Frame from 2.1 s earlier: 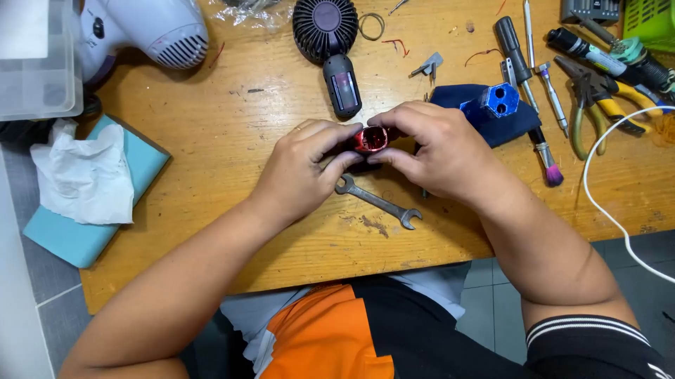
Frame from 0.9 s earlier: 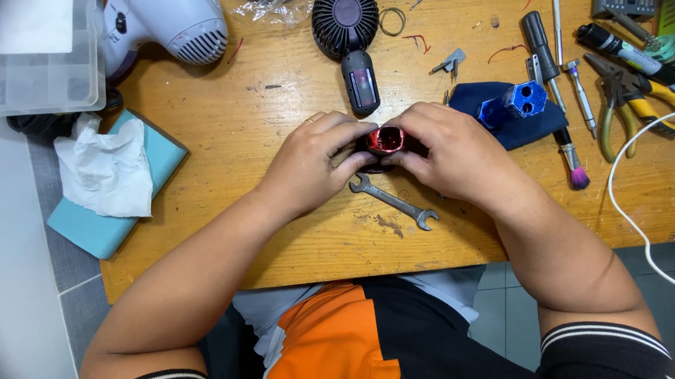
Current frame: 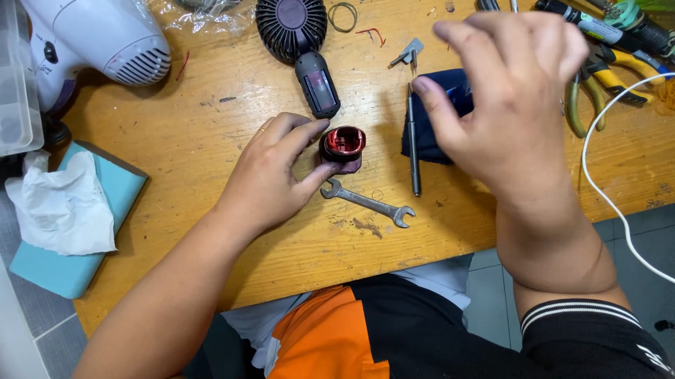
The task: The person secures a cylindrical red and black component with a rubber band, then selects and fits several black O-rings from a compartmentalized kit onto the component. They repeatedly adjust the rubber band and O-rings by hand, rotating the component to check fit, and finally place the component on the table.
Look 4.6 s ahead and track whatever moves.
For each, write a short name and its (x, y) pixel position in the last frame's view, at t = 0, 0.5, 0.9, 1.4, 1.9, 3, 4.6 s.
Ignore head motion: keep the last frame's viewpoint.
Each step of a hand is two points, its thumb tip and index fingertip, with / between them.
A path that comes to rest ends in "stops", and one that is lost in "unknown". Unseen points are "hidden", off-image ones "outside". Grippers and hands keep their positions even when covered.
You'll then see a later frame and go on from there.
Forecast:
red and black cylindrical component: (343, 146) (341, 146) (343, 145) (338, 146) (328, 136) (334, 154) (319, 136)
yellowish rubber band: (343, 17) (343, 17) (343, 17) (342, 11) (357, 92) (358, 149) hidden
dark rubber band: (343, 17) (343, 17) (343, 17) (342, 11) (355, 96) stops
left hand: (338, 167)/(327, 121) (342, 169)/(331, 121) (347, 165)/(343, 127) (342, 165)/(335, 133) (335, 160)/(328, 124) (337, 173)/(338, 130) (325, 151)/(322, 111)
right hand: (416, 81)/(441, 30) (451, 69)/(479, 16) (363, 55)/(361, 37) (353, 16)/(355, 15) (375, 80)/(376, 86) (349, 185)/(348, 128) unknown

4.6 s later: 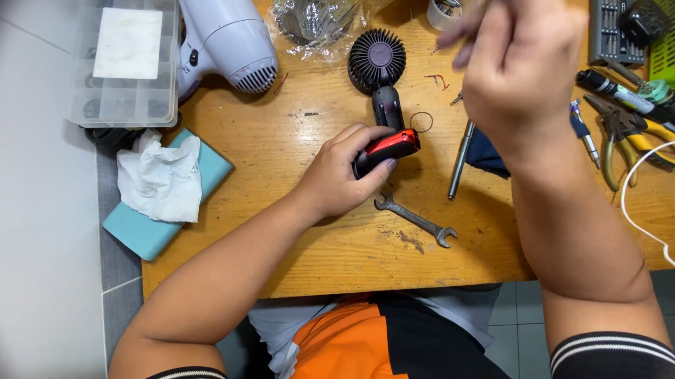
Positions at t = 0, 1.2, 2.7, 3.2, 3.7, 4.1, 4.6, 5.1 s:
red and black cylindrical component: (386, 151) (381, 146) (379, 136) (377, 138) (377, 143) (378, 139) (382, 140) (373, 134)
yellowish rubber band: hidden (383, 147) (378, 147) (383, 163) (373, 154) (381, 159) (384, 149) (378, 149)
left hand: (390, 164)/(392, 131) (387, 163)/(387, 125) (375, 152)/(380, 124) (374, 154)/(374, 122) (368, 156)/(374, 125) (375, 151)/(379, 122) (384, 153)/(385, 124) (370, 140)/(376, 116)

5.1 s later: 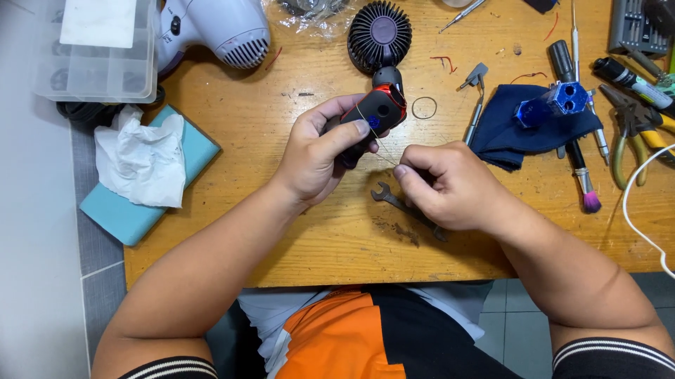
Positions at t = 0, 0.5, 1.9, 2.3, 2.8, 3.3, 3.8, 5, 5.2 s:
red and black cylindrical component: (369, 120) (368, 132) (377, 177) (378, 132) (369, 120) (352, 114) (357, 123) (377, 177) (362, 154)
yellowish rubber band: (374, 137) (369, 144) (391, 176) (377, 142) (368, 141) (359, 131) (353, 142) (374, 171) (358, 148)
left hand: (366, 128)/(373, 101) (362, 138)/(378, 111) (384, 191)/(389, 167) (378, 147)/(380, 122) (358, 126)/(366, 105) (344, 117)/(357, 94) (350, 126)/(366, 102) (371, 184)/(387, 154) (358, 165)/(370, 135)
right hand: (405, 171)/(411, 189) (404, 175)/(411, 199) (414, 188)/(389, 184) (390, 174)/(380, 175) (383, 203)/(375, 183) (389, 187)/(396, 183) (369, 234)/(344, 196) (443, 136)/(430, 157) (512, 133)/(384, 124)

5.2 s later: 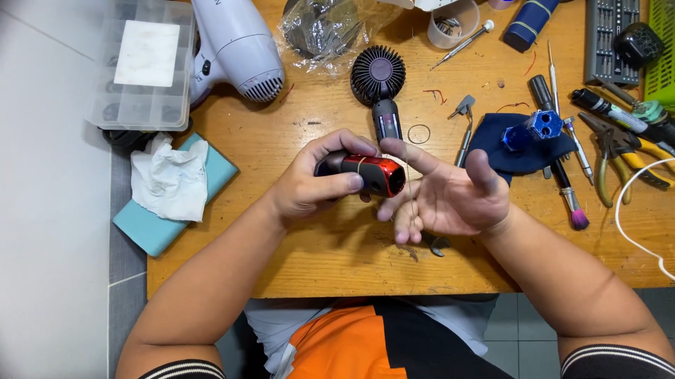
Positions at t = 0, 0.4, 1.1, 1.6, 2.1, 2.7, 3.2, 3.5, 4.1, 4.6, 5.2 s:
red and black cylindrical component: (364, 173) (374, 179) (377, 173) (381, 214) (395, 257) (386, 208) (388, 200) (382, 177) (382, 178) (381, 183) (377, 170)
yellowish rubber band: (360, 167) (378, 177) (399, 196) (393, 216) (398, 250) (394, 219) (390, 193) (388, 176) (381, 172) (375, 177) hidden
left hand: (360, 182)/(370, 157) (375, 192)/(376, 165) (380, 186)/(387, 152) (382, 228)/(390, 206) (390, 263)/(409, 250) (386, 209)/(393, 191) (387, 204)/(396, 186) (380, 180)/(386, 164) (386, 183)/(390, 156) (390, 193)/(397, 168) (385, 182)/(389, 160)
right hand: (489, 154)/(383, 147) (497, 165)/(383, 158) (481, 183)/(374, 176) (443, 255)/(414, 230) (448, 275)/(438, 245) (444, 267)/(379, 185) (449, 270)/(379, 189) (439, 284)/(389, 198) (373, 238)/(387, 207) (376, 235)/(391, 216) (411, 191)/(414, 202)

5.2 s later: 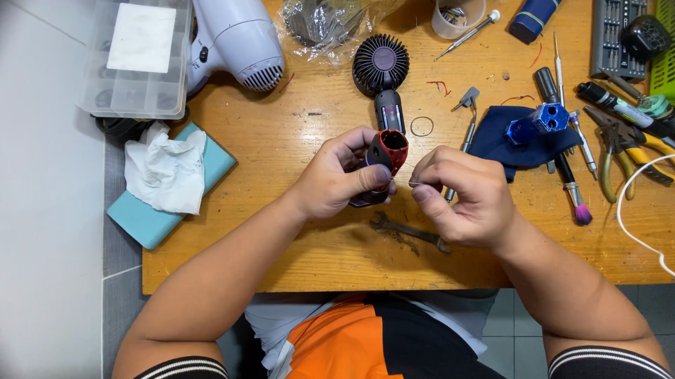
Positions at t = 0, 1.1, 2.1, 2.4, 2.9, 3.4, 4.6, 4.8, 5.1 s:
red and black cylindrical component: (380, 163) (394, 188) (392, 181) (389, 189) (385, 188) (389, 191) (388, 189) (386, 186) (383, 179)
yellowish rubber band: hidden (379, 193) (389, 191) (392, 190) (388, 187) (392, 189) (393, 187) (391, 185) (388, 178)
left hand: (388, 175)/(391, 153) (394, 205)/(395, 173) (390, 200)/(393, 168) (386, 216)/(400, 175) (391, 211)/(401, 172) (395, 213)/(405, 174) (396, 212)/(401, 167) (395, 208)/(400, 164) (396, 198)/(395, 155)
right hand: (415, 185)/(418, 196) (492, 167)/(413, 168) (424, 193)/(409, 165) (420, 201)/(404, 171) (418, 196)/(401, 173) (420, 202)/(408, 171) (420, 198)/(411, 176) (418, 195)/(408, 177) (419, 184)/(403, 169)

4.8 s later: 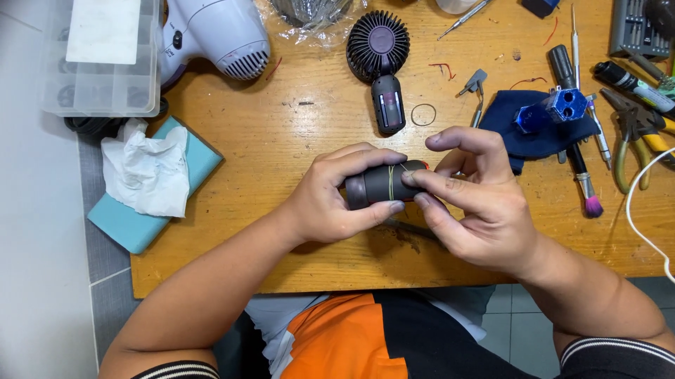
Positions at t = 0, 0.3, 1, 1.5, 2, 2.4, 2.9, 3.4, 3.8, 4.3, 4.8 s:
red and black cylindrical component: (386, 184) (383, 176) (380, 162) (383, 158) (393, 182) (393, 179) (386, 173) (392, 161) (402, 166) (396, 159) (389, 159)
yellowish rubber band: (391, 182) (388, 175) (384, 158) (388, 156) (398, 179) (396, 177) (388, 170) (391, 160) (392, 172) (383, 160) hidden
left hand: (396, 207)/(401, 159) (397, 196)/(395, 149) (396, 179)/(384, 132) (378, 176)/(381, 139) (388, 204)/(381, 162) (385, 193)/(380, 160) (357, 131)/(379, 163) (358, 139)/(381, 150) (388, 179)/(409, 163) (394, 180)/(399, 135) (384, 180)/(389, 144)
right hand: (421, 193)/(410, 175) (422, 182)/(405, 165) (414, 200)/(399, 180) (415, 168)/(418, 123) (404, 203)/(401, 162) (395, 209)/(398, 151) (392, 189)/(396, 151) (413, 173)/(405, 132) (416, 171)/(405, 123) (404, 175)/(406, 127) (391, 179)/(394, 139)

